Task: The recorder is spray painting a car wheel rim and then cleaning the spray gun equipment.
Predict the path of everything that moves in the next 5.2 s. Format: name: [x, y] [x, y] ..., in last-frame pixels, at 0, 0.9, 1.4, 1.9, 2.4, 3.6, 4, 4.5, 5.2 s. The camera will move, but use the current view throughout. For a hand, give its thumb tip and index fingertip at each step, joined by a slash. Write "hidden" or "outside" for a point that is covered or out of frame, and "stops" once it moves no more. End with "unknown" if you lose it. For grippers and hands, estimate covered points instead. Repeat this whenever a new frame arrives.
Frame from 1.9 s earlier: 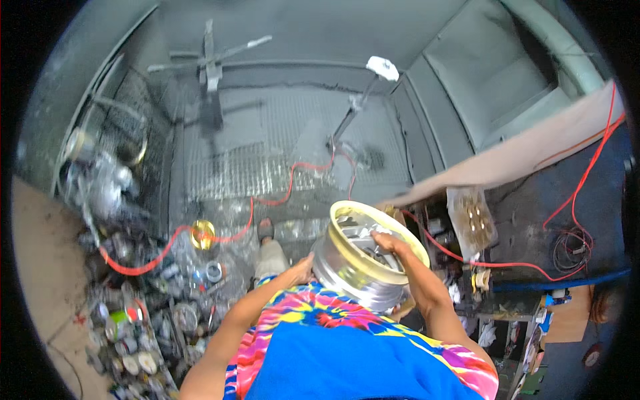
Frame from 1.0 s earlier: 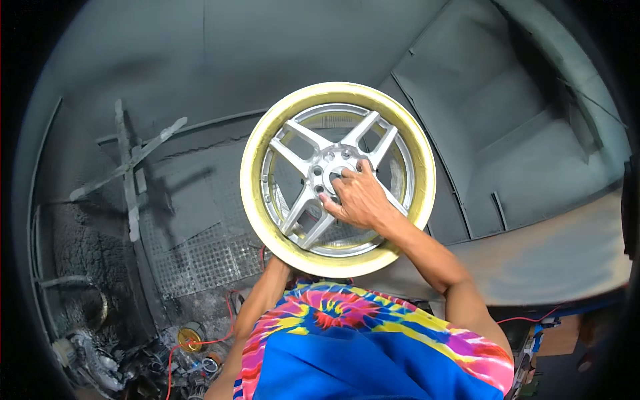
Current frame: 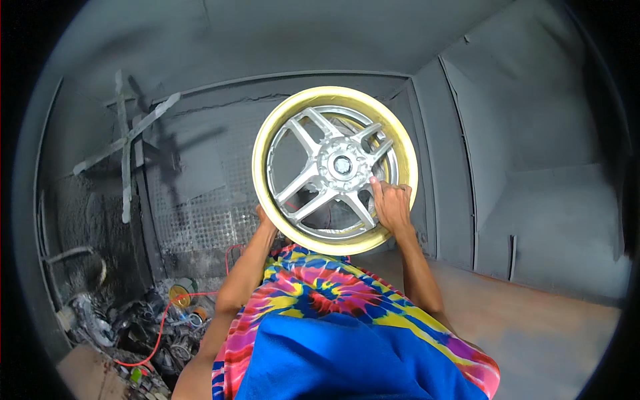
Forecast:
silver wheel rim with yellow masked lip: [336, 170] [355, 159] [355, 159] [355, 159] [355, 159] [343, 181] [344, 179] [343, 176] [344, 170]
paint spray gun with cup: hidden [76, 327] [75, 314] [80, 258] [318, 166] [375, 94] [431, 145] [377, 259] [344, 198]
left hand: [261, 182]/[282, 188] [86, 333]/[86, 340] [88, 328]/[85, 330] [92, 290]/[95, 291] [283, 283]/[280, 262] [298, 157]/[297, 153] [282, 185]/[276, 180] [280, 197]/[275, 191] [281, 166]/[270, 160]
right hand: [372, 182]/[379, 192] [201, 196]/[211, 192] [144, 263]/[152, 259] [99, 300]/[95, 278] [269, 226]/[301, 191] [354, 100]/[361, 105] [416, 145]/[428, 155] [357, 269]/[367, 273] [303, 219]/[333, 217]

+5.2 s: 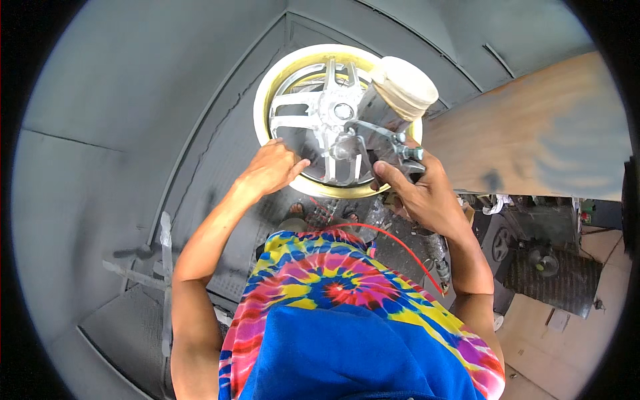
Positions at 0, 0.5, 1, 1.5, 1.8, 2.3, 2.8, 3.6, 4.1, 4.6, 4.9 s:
silver wheel rim with yellow masked lip: [337, 120] [336, 120] [336, 120] [333, 122] [333, 123] [334, 124] [335, 124] [329, 126] [329, 128] [331, 132] [334, 134]
paint spray gun with cup: [388, 130] [456, 124] [472, 125] [466, 115] [464, 123] [478, 117] [477, 120] [455, 131] [460, 126] [468, 120] [472, 99]
left hand: [304, 163]/[290, 168] [259, 114]/[260, 129] [300, 175]/[308, 188] [308, 219]/[302, 218] [258, 174]/[262, 177] [266, 151]/[270, 153] [316, 199]/[325, 200] [250, 147]/[258, 149] [255, 162]/[263, 168] [277, 191]/[288, 196] [263, 149]/[266, 145]
right hand: [381, 171]/[388, 151] [443, 144]/[444, 134] [462, 146]/[463, 135] [454, 137]/[456, 127] [455, 153]/[457, 141] [466, 144]/[470, 134] [465, 150]/[468, 140] [444, 150]/[455, 136] [449, 142]/[457, 133] [455, 135]/[464, 127] [460, 114]/[465, 107]

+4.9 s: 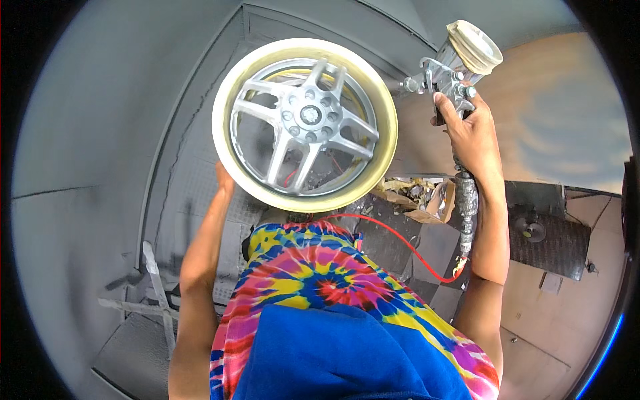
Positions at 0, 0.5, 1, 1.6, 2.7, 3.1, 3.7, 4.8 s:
paint spray gun with cup: [450, 80] [386, 53] [367, 70] [396, 68] [418, 70] [416, 72] [433, 78] [407, 83]
left hand: [235, 152]/[238, 147] [233, 132]/[237, 128] [241, 163]/[248, 165] [270, 190]/[283, 195] [234, 158]/[240, 158] [257, 178]/[259, 180] [288, 224]/[283, 221] [272, 210]/[268, 210]
right hand: [439, 97]/[443, 88] [383, 83]/[379, 76] [364, 100]/[367, 89] [385, 94]/[390, 78] [405, 89]/[408, 80] [404, 94]/[406, 83] [419, 93]/[424, 85] [404, 110]/[403, 97]

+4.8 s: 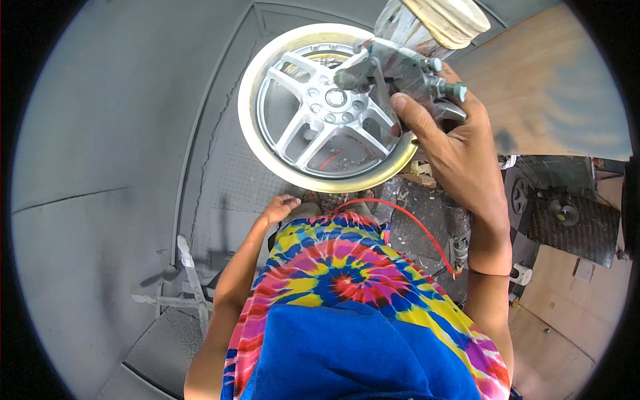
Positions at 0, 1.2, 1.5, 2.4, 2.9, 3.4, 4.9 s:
silver wheel rim with yellow masked lip: [330, 107] [336, 107] [348, 108] [342, 103] [339, 101] [322, 100] [265, 86]
paint spray gun with cup: [405, 70] [465, 72] [451, 70] [429, 64] [453, 70] [437, 64] [422, 100]
left hand: [300, 203]/[296, 202] [274, 164]/[278, 164] [304, 185]/[310, 187] [303, 192]/[306, 192] [272, 165]/[276, 165] [257, 146]/[258, 146] [290, 159]/[302, 156]
right hand: [403, 101]/[403, 86] [449, 93]/[453, 84] [438, 89]/[439, 80] [417, 86]/[422, 74] [437, 83]/[441, 75] [424, 79]/[431, 68] [412, 132]/[418, 120]

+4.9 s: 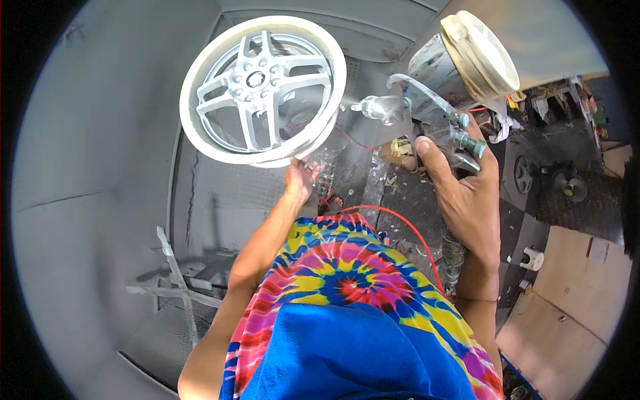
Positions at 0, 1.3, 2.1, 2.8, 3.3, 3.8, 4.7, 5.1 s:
silver wheel rim with yellow masked lip: [262, 90] [291, 94] [291, 94] [291, 94] [309, 93] [289, 105] [300, 118] [287, 112]
paint spray gun with cup: [435, 105] [451, 120] [442, 110] [504, 112] [502, 92] [482, 95] [440, 140] [375, 150]
left hand: [290, 156]/[302, 153] [260, 193]/[263, 199] [275, 207]/[279, 209] [268, 204]/[273, 204] [263, 185]/[270, 192] [274, 187]/[284, 185] [290, 179]/[299, 176] [278, 161]/[295, 160]
right hand: [424, 140]/[429, 125] [443, 145]/[442, 130] [438, 137]/[436, 119] [496, 152]/[493, 134] [502, 137]/[500, 115] [481, 137]/[480, 112] [431, 173]/[433, 155] [372, 188]/[372, 167]

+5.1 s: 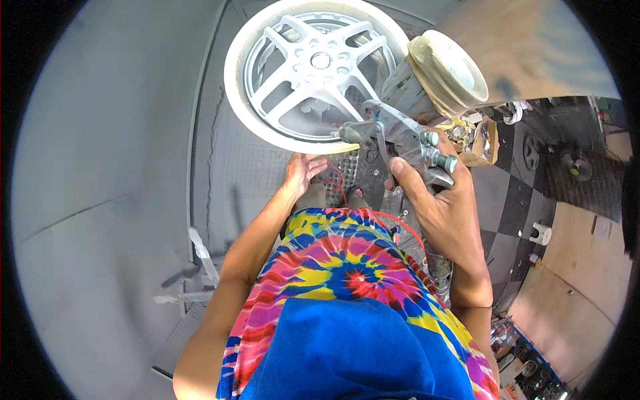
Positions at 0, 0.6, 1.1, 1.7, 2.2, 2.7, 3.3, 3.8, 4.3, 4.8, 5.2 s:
silver wheel rim with yellow masked lip: [318, 72] [302, 43] [299, 41] [298, 33] [300, 28] [300, 32] [298, 36] [295, 31] [295, 34] [295, 40] [286, 37]
paint spray gun with cup: [408, 125] [459, 91] [431, 96] [407, 68] [465, 79] [461, 71] [386, 51] [407, 82] [464, 74] [415, 75] [422, 87]
left hand: [297, 145]/[315, 148] [315, 147]/[329, 154] [258, 147]/[270, 151] [258, 128]/[268, 134] [294, 144]/[304, 147] [306, 152]/[311, 154] [260, 120]/[265, 124] [301, 142]/[306, 146] [295, 154]/[300, 154] [258, 125]/[266, 128] [275, 138]/[280, 140]
right hand: [400, 165]/[402, 144] [438, 126]/[442, 108] [424, 134]/[425, 116] [391, 109]/[397, 87] [443, 123]/[447, 100] [442, 113]/[446, 92] [371, 101]/[380, 73] [395, 127]/[399, 103] [445, 118]/[452, 91] [400, 127]/[407, 98] [408, 145]/[415, 110]

